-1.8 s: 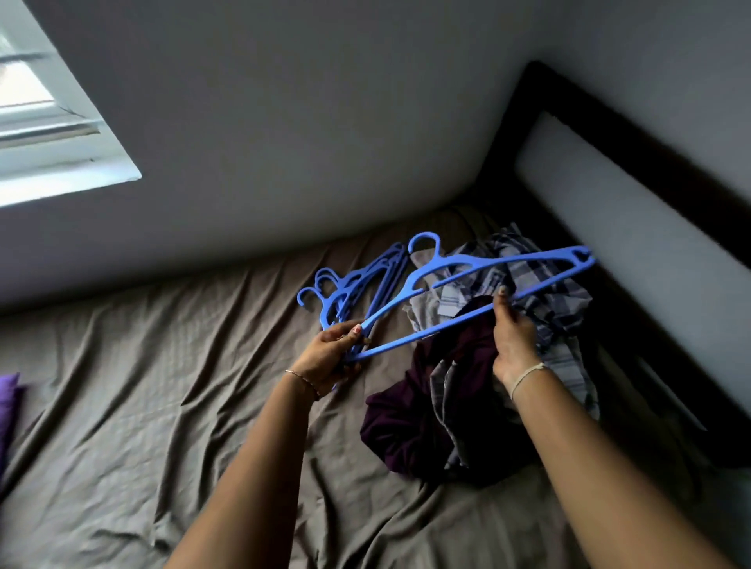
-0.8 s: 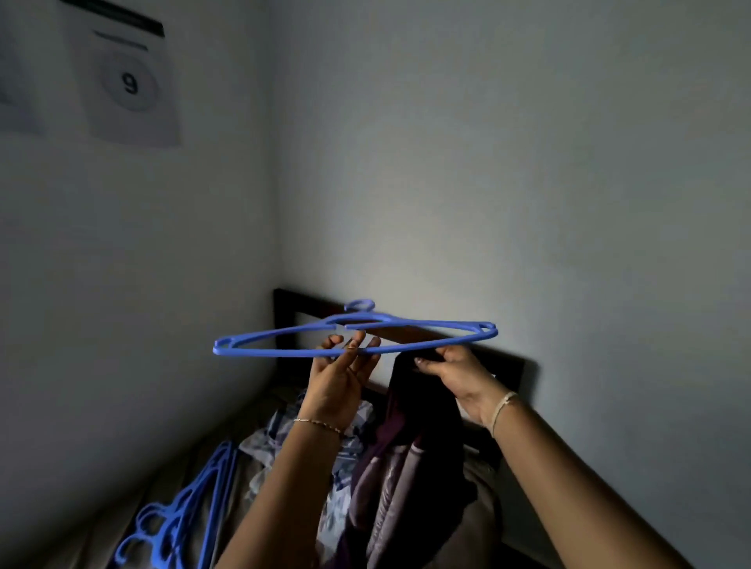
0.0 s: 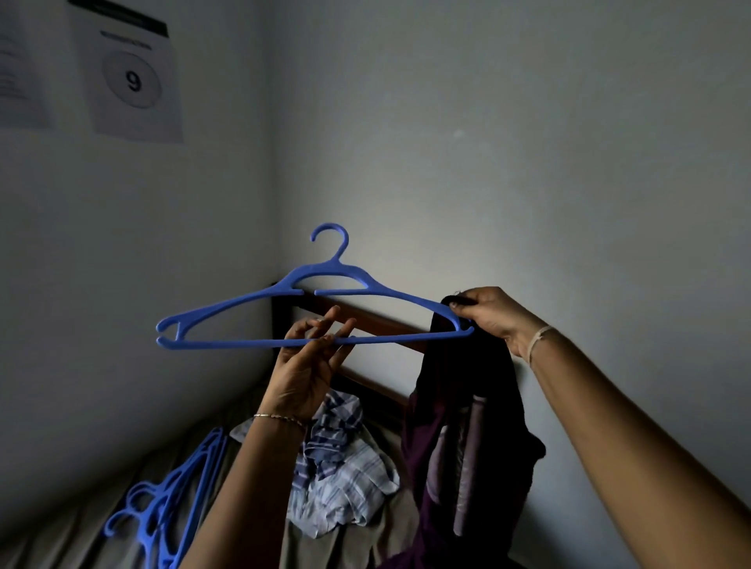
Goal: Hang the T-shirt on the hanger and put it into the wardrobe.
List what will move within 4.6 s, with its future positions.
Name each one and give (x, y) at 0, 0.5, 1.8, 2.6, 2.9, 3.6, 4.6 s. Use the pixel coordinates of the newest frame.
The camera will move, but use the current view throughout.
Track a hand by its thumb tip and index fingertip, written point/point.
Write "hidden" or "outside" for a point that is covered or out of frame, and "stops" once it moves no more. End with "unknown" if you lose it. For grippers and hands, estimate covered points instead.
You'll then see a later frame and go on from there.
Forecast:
blue plastic hanger: (326, 275) (374, 260) (453, 249) (486, 300) (482, 306) (459, 309) (456, 264)
maroon T-shirt with tree print: (469, 446) (444, 427) (471, 428) (453, 432) (444, 432) (440, 441) (441, 425)
left hand: (338, 335)/(327, 326) (381, 330)/(371, 323) (352, 343)/(361, 340) (334, 316)/(348, 319) (349, 308)/(360, 321) (396, 311)/(388, 328) (427, 259)/(420, 259)
right hand: (450, 307)/(443, 307) (418, 269)/(418, 287) (491, 271)/(494, 279) (517, 335)/(512, 300) (511, 334)/(505, 306) (488, 322)/(481, 308) (532, 286)/(523, 290)

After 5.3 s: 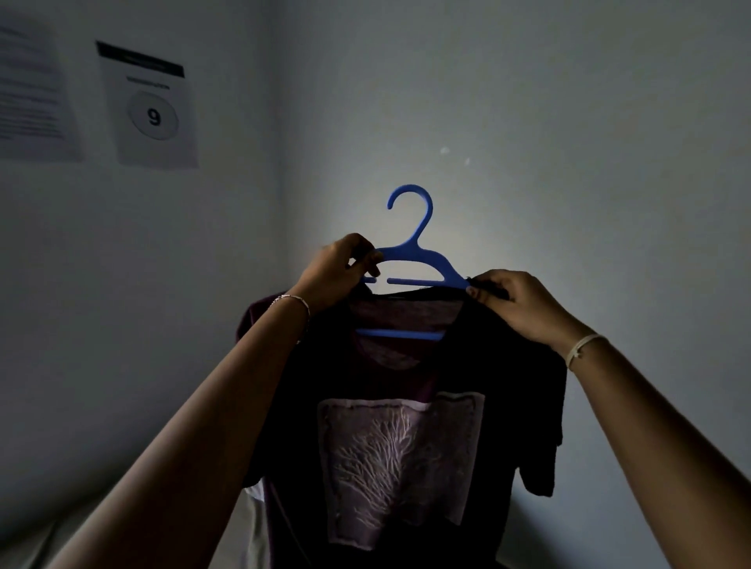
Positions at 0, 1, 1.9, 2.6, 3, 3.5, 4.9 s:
blue plastic hanger: (408, 256) outside hidden hidden hidden hidden hidden
maroon T-shirt with tree print: (399, 434) outside hidden hidden hidden hidden hidden
left hand: (378, 252)/(375, 259) (568, 328)/(560, 335) unknown
right hand: (467, 291)/(463, 288) outside unknown

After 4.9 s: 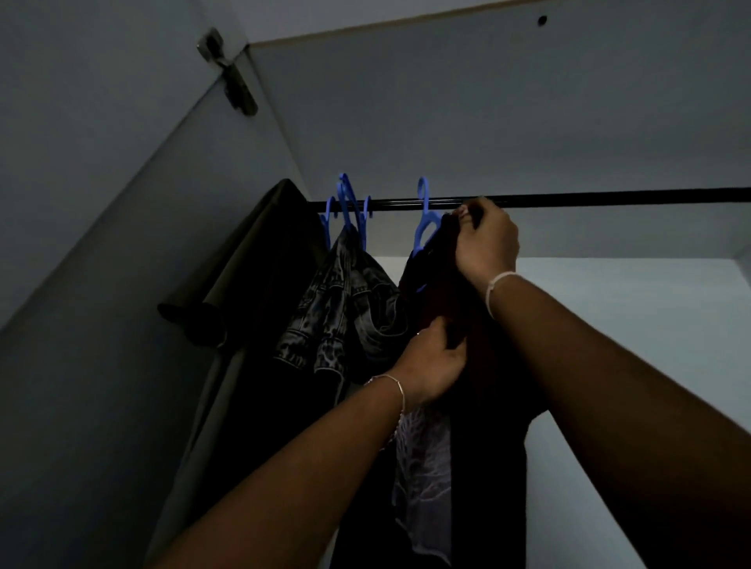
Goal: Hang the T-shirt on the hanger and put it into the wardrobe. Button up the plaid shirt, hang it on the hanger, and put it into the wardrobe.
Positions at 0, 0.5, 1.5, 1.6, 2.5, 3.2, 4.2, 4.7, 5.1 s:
blue plastic hanger: (427, 223) (427, 229) (426, 201) (426, 201) hidden hidden hidden hidden hidden
maroon T-shirt with tree print: (464, 405) (444, 389) (423, 478) (420, 514) hidden hidden hidden hidden hidden
left hand: (471, 337)/(459, 325) (444, 332)/(436, 314) (427, 493)/(404, 489) outside/(391, 555) unknown
right hand: (470, 210)/(459, 214) (454, 213)/(451, 213) (424, 390)/(471, 338) (421, 449)/(473, 378) unknown

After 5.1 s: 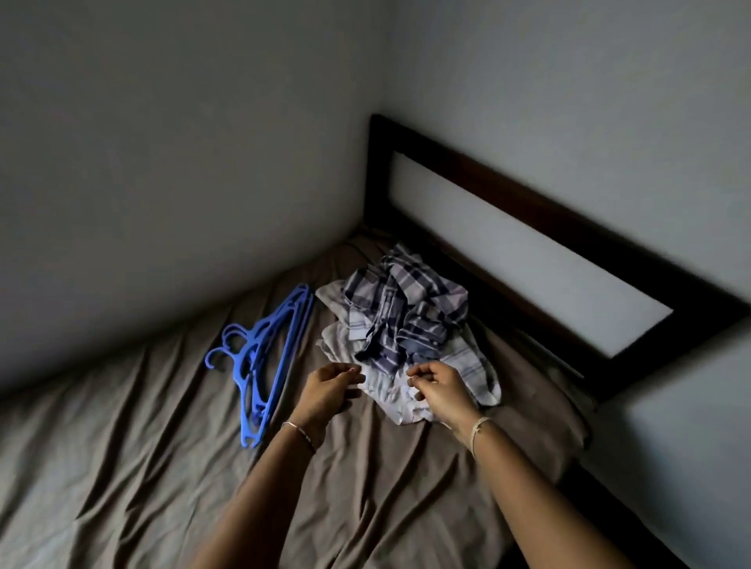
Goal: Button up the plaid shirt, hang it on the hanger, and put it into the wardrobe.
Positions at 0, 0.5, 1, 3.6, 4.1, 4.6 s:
purple plaid shirt: (402, 309) (405, 298) (404, 305) (407, 296) (384, 305) (390, 229)
left hand: (358, 369)/(362, 369) (395, 342)/(391, 338) (386, 343)/(378, 341) (322, 234)/(332, 234) outside/(353, 15) outside
right hand: (413, 381)/(409, 378) (408, 331)/(409, 308) (427, 314)/(424, 316) unknown

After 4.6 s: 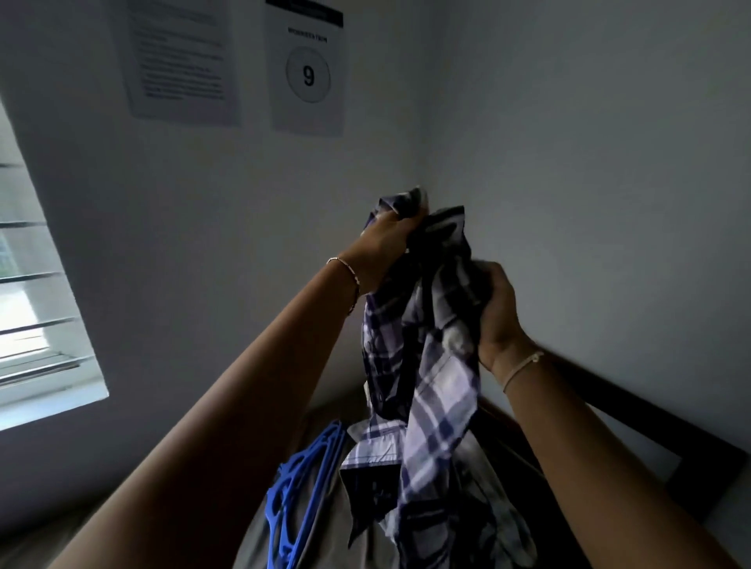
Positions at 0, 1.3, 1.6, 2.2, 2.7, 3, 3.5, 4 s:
purple plaid shirt: (420, 370) (411, 400) (406, 453) (376, 446) (375, 423) (373, 420) (362, 437) (380, 445)
left hand: (421, 217)/(435, 224) (300, 361)/(306, 353) (344, 326)/(354, 323) (353, 331)/(345, 313) (338, 377)/(337, 367) (310, 329)/(312, 348) (354, 288)/(345, 307) (300, 353)/(300, 345)
right hand: (463, 265)/(445, 276) (479, 217)/(476, 209) (458, 332)/(448, 318) (366, 319)/(357, 310) (373, 286)/(366, 281) (406, 293)/(390, 298) (396, 321)/(387, 313) (431, 277)/(421, 269)

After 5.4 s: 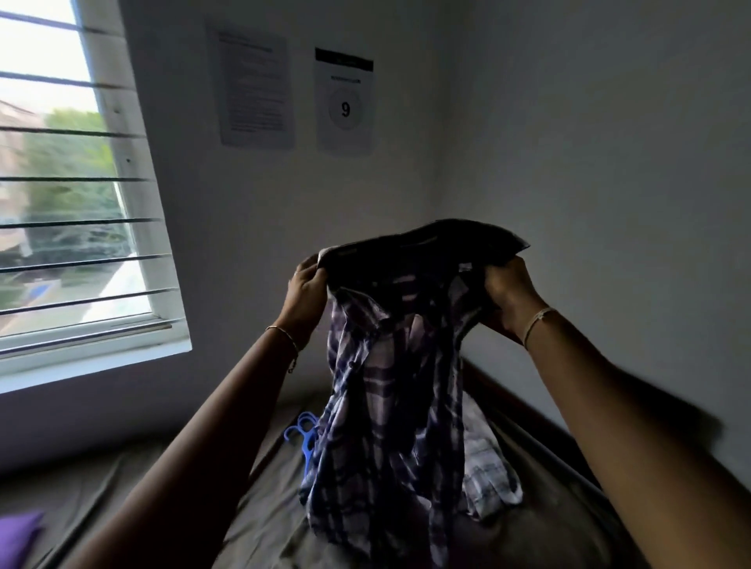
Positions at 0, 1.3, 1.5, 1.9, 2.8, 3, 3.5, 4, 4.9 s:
purple plaid shirt: (393, 381) (186, 461) (194, 471) (261, 485) (403, 457) (415, 459) (409, 491) (389, 499) (387, 491)
left hand: (327, 266)/(342, 261) (161, 277)/(188, 279) (191, 287)/(217, 283) (287, 333)/(296, 330) (435, 369)/(434, 371) (449, 373)/(447, 376) (432, 454)/(429, 459) (416, 498)/(416, 498) (301, 474)/(305, 472)
right hand: (466, 262)/(463, 258) (292, 315)/(292, 321) (302, 335)/(294, 334) (367, 387)/(368, 382) (479, 410)/(482, 408) (484, 411)/(488, 409) (450, 465)/(459, 462) (426, 516)/(437, 510) (308, 476)/(311, 463)

